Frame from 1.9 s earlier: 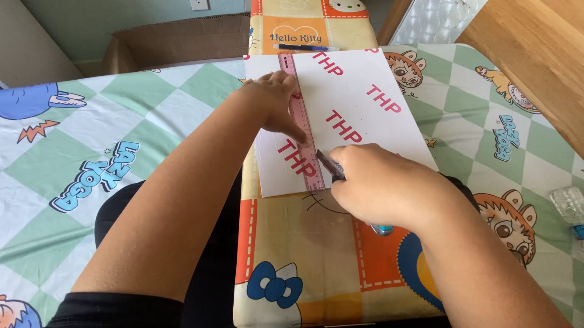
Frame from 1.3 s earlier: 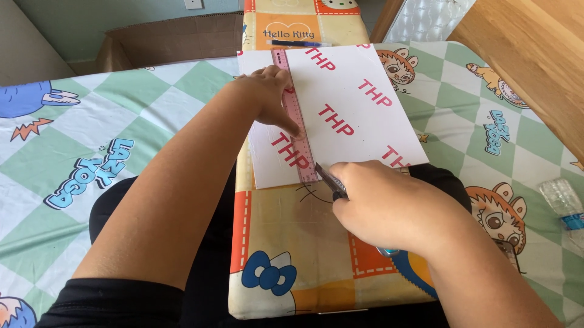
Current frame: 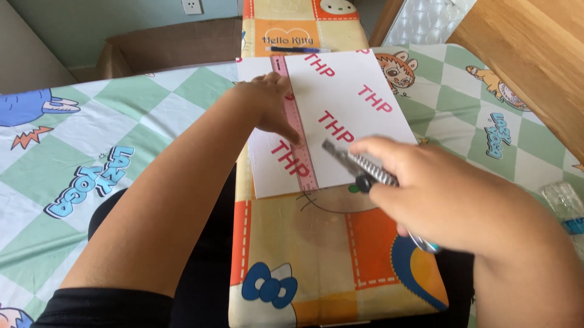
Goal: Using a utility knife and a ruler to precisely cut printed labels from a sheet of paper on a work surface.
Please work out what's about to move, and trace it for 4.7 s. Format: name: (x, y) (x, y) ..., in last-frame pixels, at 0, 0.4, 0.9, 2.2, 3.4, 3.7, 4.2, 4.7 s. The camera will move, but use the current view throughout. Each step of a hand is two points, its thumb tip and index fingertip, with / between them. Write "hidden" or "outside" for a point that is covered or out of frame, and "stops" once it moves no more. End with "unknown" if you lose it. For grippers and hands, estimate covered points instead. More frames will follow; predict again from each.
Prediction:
utility knife: (377, 180) (324, 74) (318, 64) (312, 62) (300, 75) (302, 85) (312, 102) (319, 120)
left hand: (302, 146)/(288, 87) (304, 142)/(289, 92) (305, 129)/(287, 80) (304, 130)/(281, 74) (301, 127)/(278, 76) (302, 127)/(278, 75) (300, 128)/(279, 77) (305, 129)/(278, 69)
right hand: (382, 185)/(347, 150) (324, 80)/(337, 58) (319, 70)/(325, 51) (316, 79)/(314, 55) (303, 83)/(301, 61) (308, 94)/(305, 70) (316, 113)/(311, 86) (325, 135)/(320, 106)

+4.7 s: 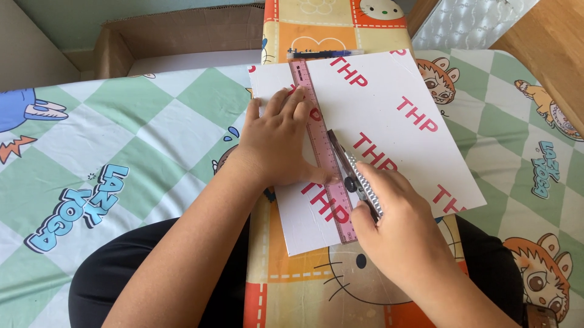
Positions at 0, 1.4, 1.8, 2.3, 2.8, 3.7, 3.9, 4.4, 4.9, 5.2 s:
utility knife: (359, 182) (391, 277) (397, 291) (401, 303) (405, 312) (354, 131) (347, 109) (336, 96) stops
right hand: (366, 204)/(361, 162) (403, 313)/(395, 258) outside/(401, 276) outside/(410, 288) outside/(407, 295) (363, 151)/(354, 114) (352, 128)/(346, 95) (341, 115)/(335, 84) stops

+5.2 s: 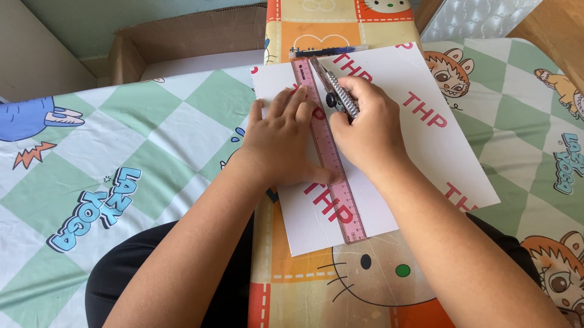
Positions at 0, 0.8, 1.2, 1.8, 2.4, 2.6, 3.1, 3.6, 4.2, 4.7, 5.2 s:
utility knife: (339, 95) (335, 93) (333, 92) (334, 101) (343, 128) (346, 137) (354, 155) (362, 176) (375, 207) (383, 231) (391, 259)
left hand: (341, 182)/(314, 104) (338, 181)/(313, 103) (339, 181)/(313, 102) (340, 181)/(312, 105) (336, 178)/(313, 100) (332, 176)/(309, 108) (332, 175)/(310, 108) (336, 176)/(310, 109) (340, 178)/(311, 94) stops
right hand: (346, 114)/(339, 82) (340, 110)/(335, 81) (336, 106)/(332, 78) (339, 116)/(337, 85) (350, 146)/(345, 110) (354, 152)/(350, 117) (361, 173)/(356, 135) (368, 195)/(365, 156) (382, 231)/(373, 185) (389, 259)/(382, 211) (401, 297)/(391, 236)

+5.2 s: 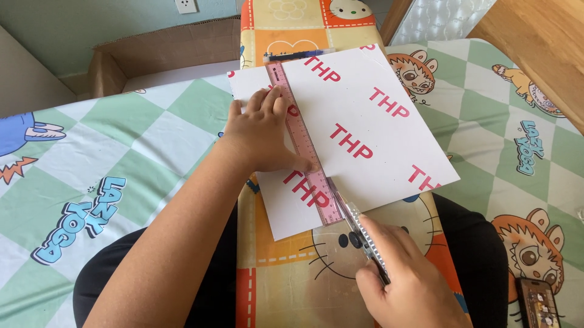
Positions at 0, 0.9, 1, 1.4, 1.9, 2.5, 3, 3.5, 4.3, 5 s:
utility knife: (366, 238) (384, 274) (384, 275) (387, 282) (406, 289) (336, 116) (322, 120) stops
right hand: (377, 271)/(365, 217) (401, 318)/(383, 254) (402, 320)/(382, 255) outside/(385, 261) outside/(398, 259) (342, 138)/(330, 106) unknown

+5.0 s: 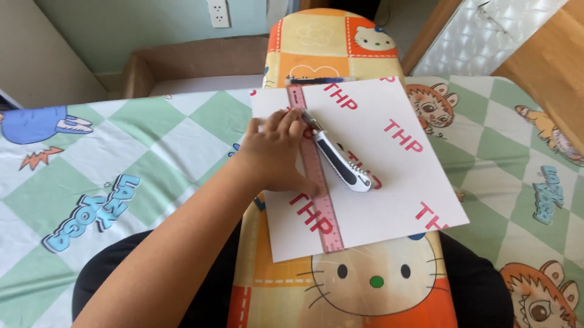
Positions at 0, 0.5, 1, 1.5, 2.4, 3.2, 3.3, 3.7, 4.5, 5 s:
utility knife: (338, 155) (338, 155) (342, 143) (334, 107) (327, 112) (326, 122) (328, 127) (331, 138) (337, 164) (345, 184)

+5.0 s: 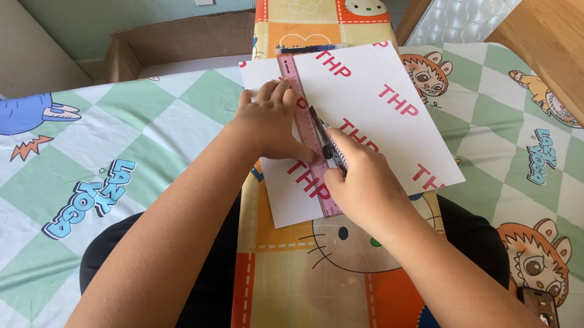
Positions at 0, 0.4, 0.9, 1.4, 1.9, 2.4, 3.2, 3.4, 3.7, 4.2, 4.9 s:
utility knife: (333, 150) (339, 170) (349, 196) (356, 218) (366, 243) (374, 265) (384, 279) (412, 277) (371, 138) (308, 78) (308, 84)
left hand: (311, 158)/(292, 101) (310, 155)/(293, 99) (312, 155)/(294, 98) (320, 164)/(294, 91) (322, 164)/(294, 88) (322, 164)/(295, 90) (323, 163)/(295, 90) (320, 164)/(294, 89) (319, 164)/(293, 87) (311, 156)/(294, 98) (309, 157)/(293, 101)
right hand: (340, 172)/(334, 134) (345, 192)/(341, 151) (358, 220)/(349, 172) (367, 252)/(354, 194) (376, 280)/(362, 218) (383, 304)/(369, 240) (399, 318)/(380, 248) (420, 305)/(395, 230) (378, 163)/(360, 117) (314, 92)/(307, 65) (313, 98)/(310, 72)

